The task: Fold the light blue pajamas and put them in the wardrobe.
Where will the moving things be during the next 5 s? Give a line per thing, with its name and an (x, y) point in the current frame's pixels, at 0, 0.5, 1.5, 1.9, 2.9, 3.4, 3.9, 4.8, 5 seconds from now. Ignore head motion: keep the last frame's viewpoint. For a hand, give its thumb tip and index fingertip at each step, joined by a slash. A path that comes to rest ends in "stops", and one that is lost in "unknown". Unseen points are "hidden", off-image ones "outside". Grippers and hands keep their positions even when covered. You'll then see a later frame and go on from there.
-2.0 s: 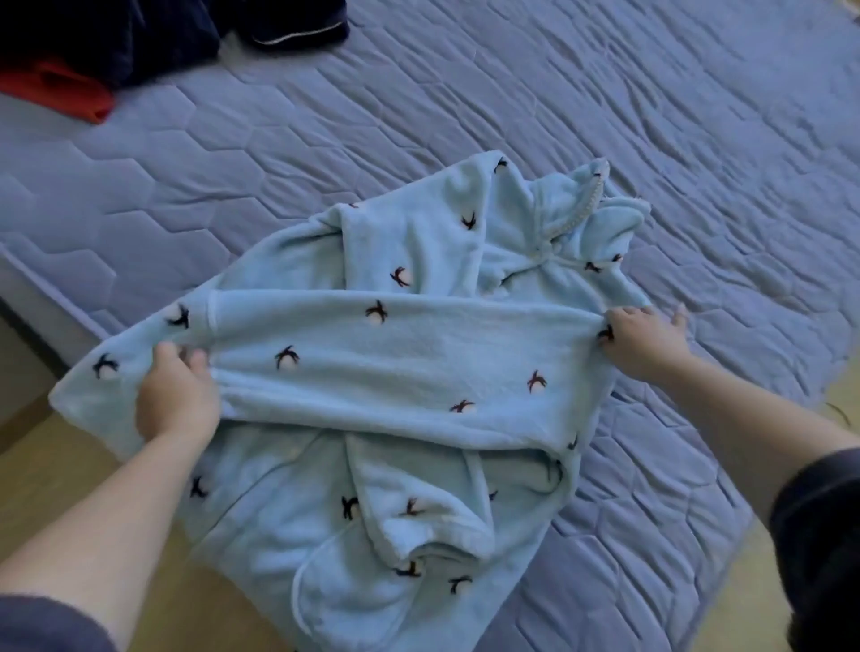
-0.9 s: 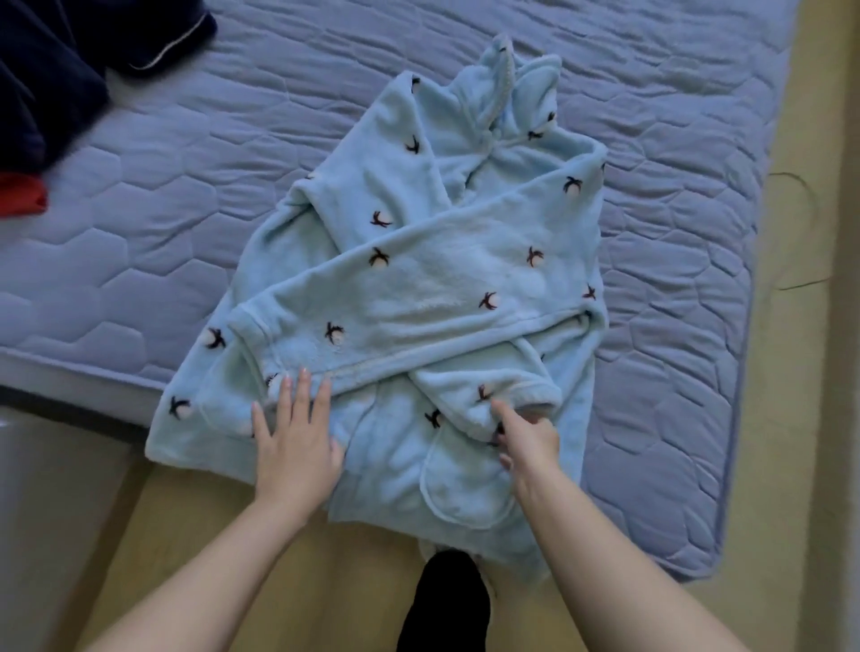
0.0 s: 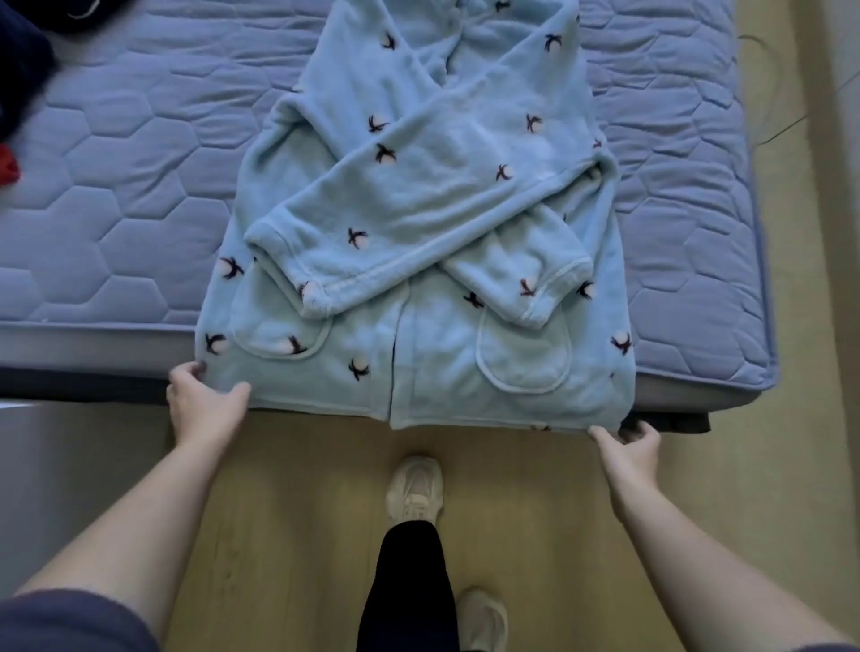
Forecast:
light blue patterned pajama top: (423, 215) (427, 235) outside (444, 58) (433, 235) (423, 214) (431, 233) (447, 139) outside
left hand: (243, 382)/(198, 367) (220, 422)/(211, 412) outside (367, 143)/(398, 99) (404, 223)/(396, 187) (335, 194)/(318, 160) (329, 280)/(264, 279) (311, 116)/(341, 137) outside
right hand: (590, 427)/(631, 424) (621, 449)/(627, 439) outside (528, 157)/(509, 104) (435, 235)/(436, 202) (443, 142)/(444, 101) (442, 134)/(443, 105) outside/(482, 1) outside

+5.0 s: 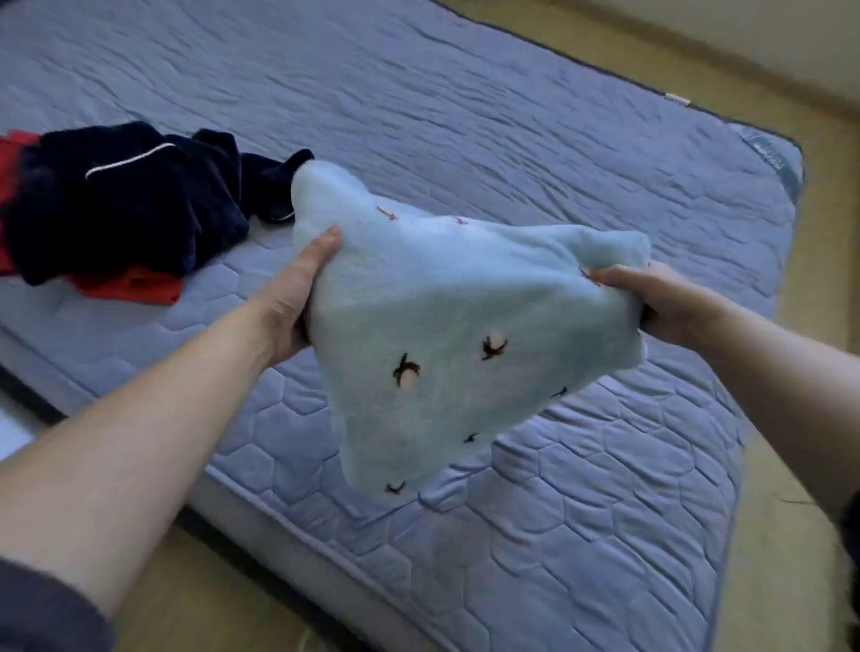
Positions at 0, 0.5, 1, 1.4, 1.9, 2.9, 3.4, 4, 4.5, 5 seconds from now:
light blue patterned pajama top: (464, 323) (484, 496) (483, 509) (488, 483) (478, 486) (477, 485) (472, 478) (473, 482) (468, 488) (376, 600)
left hand: (342, 230)/(372, 259) (402, 498)/(379, 506) (423, 502)/(412, 463) (401, 414)/(392, 416) (423, 463)/(425, 416) (434, 451)/(433, 405) (410, 437)/(401, 400) (416, 442)/(413, 400) (389, 453)/(382, 462) outside
right hand: (578, 276)/(577, 268) (593, 605)/(579, 564) (543, 495)/(548, 496) (603, 451)/(616, 449) (460, 483)/(463, 440) (581, 430)/(596, 425) (547, 414)/(566, 387) (569, 419)/(586, 395) (553, 494)/(555, 500) (695, 497)/(664, 427)

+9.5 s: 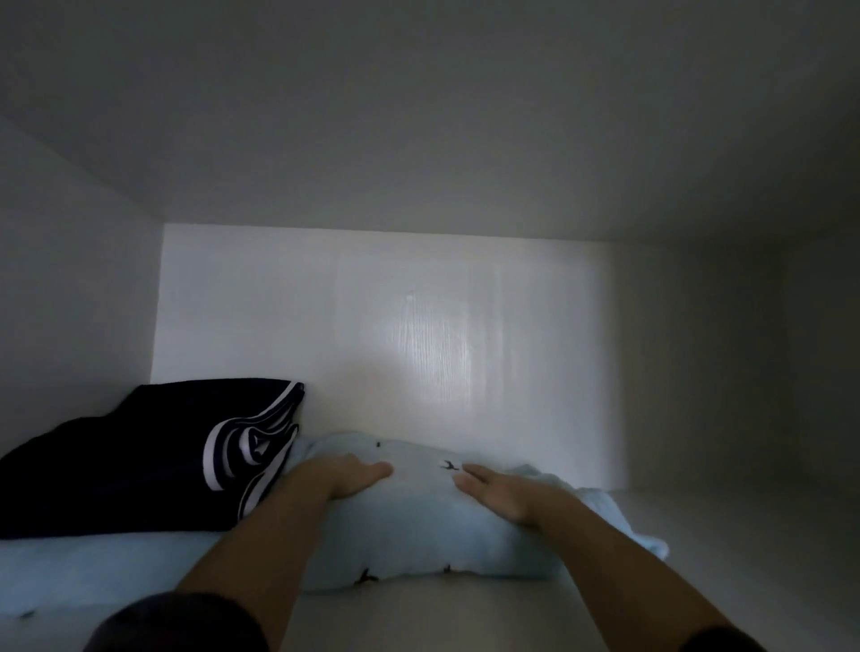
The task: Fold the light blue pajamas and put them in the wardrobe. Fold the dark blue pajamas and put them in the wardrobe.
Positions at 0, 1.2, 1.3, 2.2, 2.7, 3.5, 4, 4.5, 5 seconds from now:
left hand: (391, 464)/(354, 457) (395, 439)/(375, 437) (440, 452)/(412, 445) unknown
right hand: (456, 473)/(467, 467) (487, 499)/(491, 470) (516, 523)/(511, 476) unknown

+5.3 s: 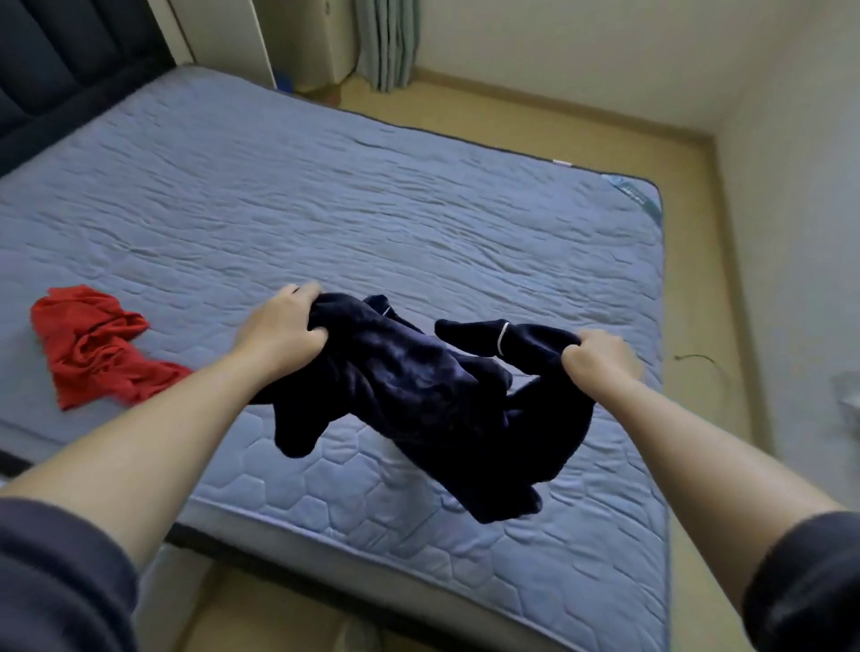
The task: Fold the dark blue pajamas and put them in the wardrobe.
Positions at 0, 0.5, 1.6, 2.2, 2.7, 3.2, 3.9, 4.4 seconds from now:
dark blue velvet pajama top: (430, 397) (418, 430) (482, 443) outside outside outside hidden outside
left hand: (320, 332)/(322, 310) (396, 459)/(405, 428) (453, 300)/(447, 290) unknown
right hand: (583, 358)/(573, 359) (537, 498)/(538, 470) (621, 477)/(616, 440) unknown

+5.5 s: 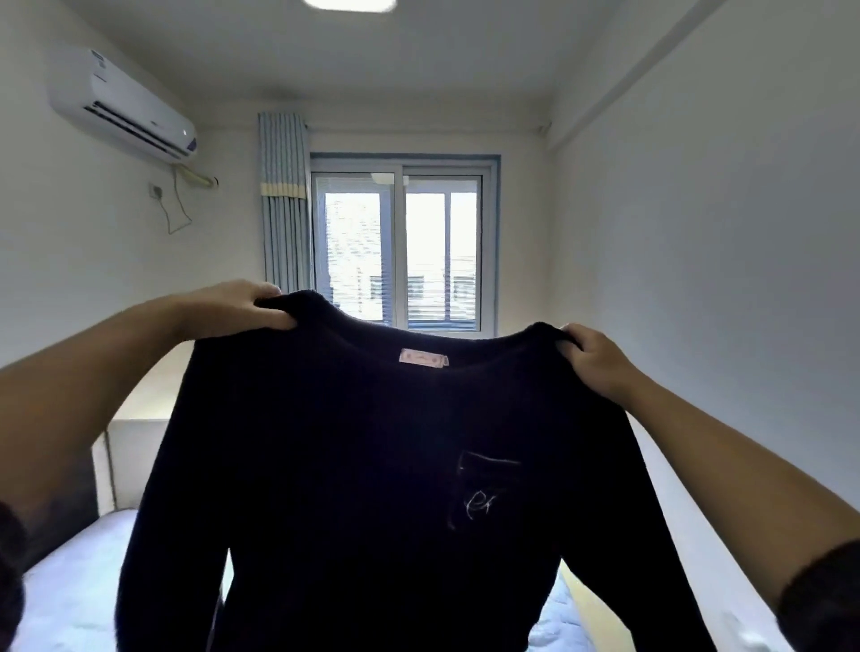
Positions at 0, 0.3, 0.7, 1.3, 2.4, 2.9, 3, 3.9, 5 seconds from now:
dark blue velvet pajama top: (396, 518) (409, 550) (407, 572) (436, 554) outside outside outside outside outside
left hand: (307, 327)/(289, 328) (294, 357)/(285, 363) (293, 389)/(293, 405) (341, 429)/(338, 435) outside outside outside outside outside
right hand: (557, 338)/(550, 350) (555, 375)/(554, 383) (555, 387)/(546, 397) (509, 427)/(513, 432) outside outside outside outside outside

